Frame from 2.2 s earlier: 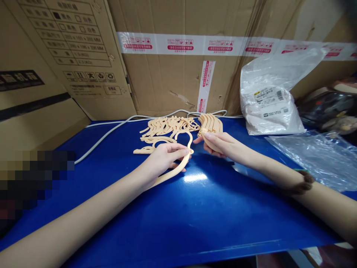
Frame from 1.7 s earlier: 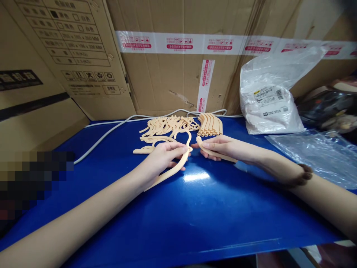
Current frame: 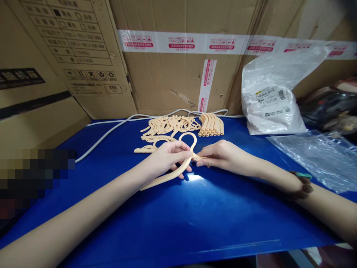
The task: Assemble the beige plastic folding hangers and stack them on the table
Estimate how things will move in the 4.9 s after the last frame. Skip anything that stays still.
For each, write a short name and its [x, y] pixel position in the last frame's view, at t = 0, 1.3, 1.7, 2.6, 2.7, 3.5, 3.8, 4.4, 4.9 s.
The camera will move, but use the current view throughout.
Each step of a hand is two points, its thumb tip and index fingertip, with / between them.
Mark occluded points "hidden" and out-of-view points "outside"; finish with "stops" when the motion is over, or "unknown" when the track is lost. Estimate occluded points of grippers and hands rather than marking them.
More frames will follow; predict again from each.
beige hanger body with hook: [181, 167] [182, 165] [183, 165] [183, 165] [183, 166] [185, 160] [184, 159] [184, 157] [189, 161]
beige curved hanger arm: [206, 157] [208, 157] [207, 158] [207, 158] [207, 159] [208, 156] [208, 149] [206, 144] [200, 138]
left hand: [196, 153]/[193, 155] [197, 155]/[196, 158] [196, 157]/[196, 159] [194, 156]/[195, 161] [194, 156]/[196, 161] [199, 163]/[194, 168] [199, 159]/[187, 169] [195, 156]/[185, 167] [196, 163]/[187, 170]
right hand: [197, 164]/[197, 167] [198, 165]/[199, 166] [197, 166]/[200, 169] [195, 163]/[210, 170] [196, 163]/[211, 171] [197, 163]/[204, 162] [197, 161]/[205, 152] [201, 150]/[200, 149] [199, 153]/[194, 151]

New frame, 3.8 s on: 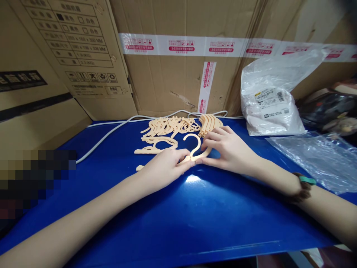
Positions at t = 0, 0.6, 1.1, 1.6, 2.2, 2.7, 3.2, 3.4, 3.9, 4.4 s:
beige hanger body with hook: [184, 160] [183, 158] [188, 162] [200, 169] [204, 160] [204, 160] [204, 160] [201, 161] [199, 158] [199, 157]
beige curved hanger arm: [208, 150] [206, 146] [200, 140] [197, 137] [197, 145] [198, 148] [198, 148] [196, 149] [200, 143] [202, 140]
left hand: [199, 161]/[186, 170] [195, 157]/[185, 168] [195, 164]/[187, 171] [200, 175]/[191, 176] [191, 162]/[189, 163] [189, 161]/[188, 160] [189, 162]/[187, 161] [189, 162]/[187, 161] [171, 132]/[166, 135] [161, 132]/[156, 132]
right hand: [197, 162]/[205, 153] [201, 151]/[200, 150] [199, 155]/[194, 152] [204, 148]/[205, 150] [211, 145]/[205, 143] [210, 145]/[207, 146] [208, 147]/[205, 148] [198, 166]/[200, 162] [198, 164]/[201, 163] [197, 164]/[198, 160]

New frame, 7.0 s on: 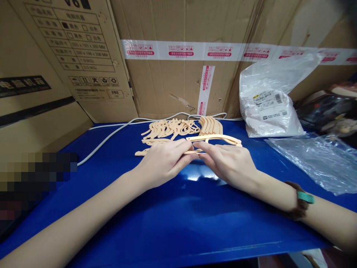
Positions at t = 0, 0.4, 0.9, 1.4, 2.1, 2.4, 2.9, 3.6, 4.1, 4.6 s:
beige hanger body with hook: [204, 150] [201, 154] [199, 156] [202, 151] [200, 153] [200, 154] [199, 155] [200, 154] [199, 157] [200, 157]
beige curved hanger arm: [209, 137] [207, 136] [206, 135] [210, 136] [207, 132] [207, 132] [205, 135] [201, 139] stops
beige hanger end extension: [189, 152] [173, 142] [172, 142] [176, 147] [178, 150] [178, 152] [179, 155] [182, 157] stops
left hand: [195, 154]/[188, 158] [183, 139]/[170, 152] [178, 140]/[171, 150] [185, 144]/[178, 155] [185, 147]/[176, 160] [190, 156]/[175, 162] [188, 159]/[176, 160] [190, 157]/[176, 155] [189, 160]/[177, 158] [189, 160]/[177, 159]
right hand: [202, 157]/[196, 147] [200, 160]/[195, 150] [196, 163]/[193, 157] [200, 156]/[199, 153] [199, 158]/[194, 150] [199, 159]/[194, 154] [198, 160]/[194, 156] [198, 161]/[193, 158] [198, 164]/[195, 165] [199, 164]/[196, 165]

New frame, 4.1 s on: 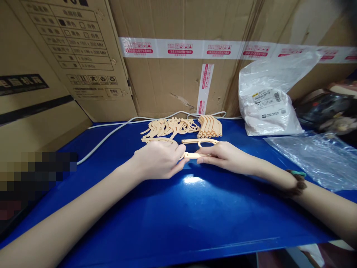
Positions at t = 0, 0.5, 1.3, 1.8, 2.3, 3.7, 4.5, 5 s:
beige hanger body with hook: [199, 156] [199, 156] [198, 157] [198, 157] [199, 156] [198, 156] [203, 170] [201, 169]
beige curved hanger arm: [200, 141] [200, 140] [200, 138] [201, 138] [201, 137] [191, 134] [194, 132] [196, 128]
beige hanger end extension: [181, 156] [182, 156] [180, 157] [180, 157] [179, 158] [181, 164] [178, 173] [184, 163]
left hand: [188, 158]/[176, 156] [188, 158]/[176, 157] [187, 158]/[174, 158] [187, 158]/[174, 158] [186, 158]/[175, 158] [185, 166]/[176, 168] [181, 174]/[182, 172] [182, 165]/[190, 163]
right hand: [198, 162]/[194, 163] [198, 162]/[195, 163] [196, 163]/[192, 162] [196, 162]/[191, 161] [196, 162]/[192, 162] [199, 163]/[199, 153] [205, 143]/[202, 143] [205, 143]/[201, 140]

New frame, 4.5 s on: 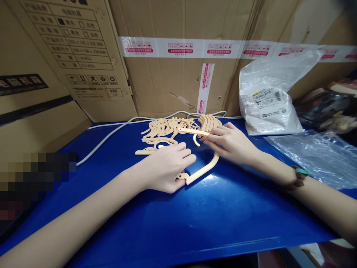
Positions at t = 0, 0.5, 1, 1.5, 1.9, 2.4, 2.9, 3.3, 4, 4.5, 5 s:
beige hanger body with hook: [204, 170] [202, 168] [198, 169] [199, 167] [201, 164] [203, 162] [196, 166] [178, 163] [180, 157] stops
beige curved hanger arm: [195, 132] [197, 127] [201, 128] [198, 129] [197, 129] [198, 133] [199, 148] [187, 177] [186, 173] stops
beige hanger end extension: [180, 173] [185, 163] [190, 158] [191, 154] [199, 155] [194, 154] [190, 154] stops
left hand: [182, 173]/[183, 172] [184, 165]/[191, 163] [178, 160]/[198, 156] [197, 173]/[198, 155] [192, 168]/[201, 164] [190, 164]/[196, 164] [184, 155]/[185, 153] [186, 156]/[183, 156] [182, 156]/[185, 157] [176, 140]/[174, 142] [179, 134]/[171, 137]
right hand: [206, 142]/[204, 143] [207, 143]/[202, 140] [205, 146]/[203, 142] [204, 146]/[202, 143] [206, 144]/[202, 141] [205, 146]/[201, 145] [200, 161]/[203, 161] [194, 192]/[195, 176] [198, 165]/[204, 165] [198, 162]/[202, 162] [200, 160]/[203, 161]

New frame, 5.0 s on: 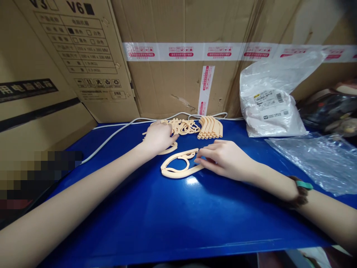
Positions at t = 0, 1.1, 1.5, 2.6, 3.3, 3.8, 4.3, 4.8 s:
beige hanger body with hook: [177, 158] [182, 157] [183, 157] hidden [183, 147] [185, 146] stops
beige curved hanger arm: [184, 173] [190, 170] [190, 171] [192, 171] [193, 156] [193, 152] stops
beige hanger end extension: [164, 130] [202, 146] [212, 146] [211, 143] [209, 139] [208, 143] [210, 145] [209, 148]
left hand: [178, 135]/[171, 138] [202, 165]/[193, 168] [184, 158]/[188, 155] [200, 175]/[198, 162] [196, 156]/[192, 161] [195, 153]/[192, 158] [195, 154]/[199, 158] [196, 156]/[200, 157]
right hand: [196, 160]/[200, 162] [198, 152]/[197, 150] [206, 141]/[202, 136] [205, 147]/[206, 141] [207, 139]/[209, 146] [204, 144]/[212, 154] [202, 150]/[213, 154] [201, 152]/[210, 155]

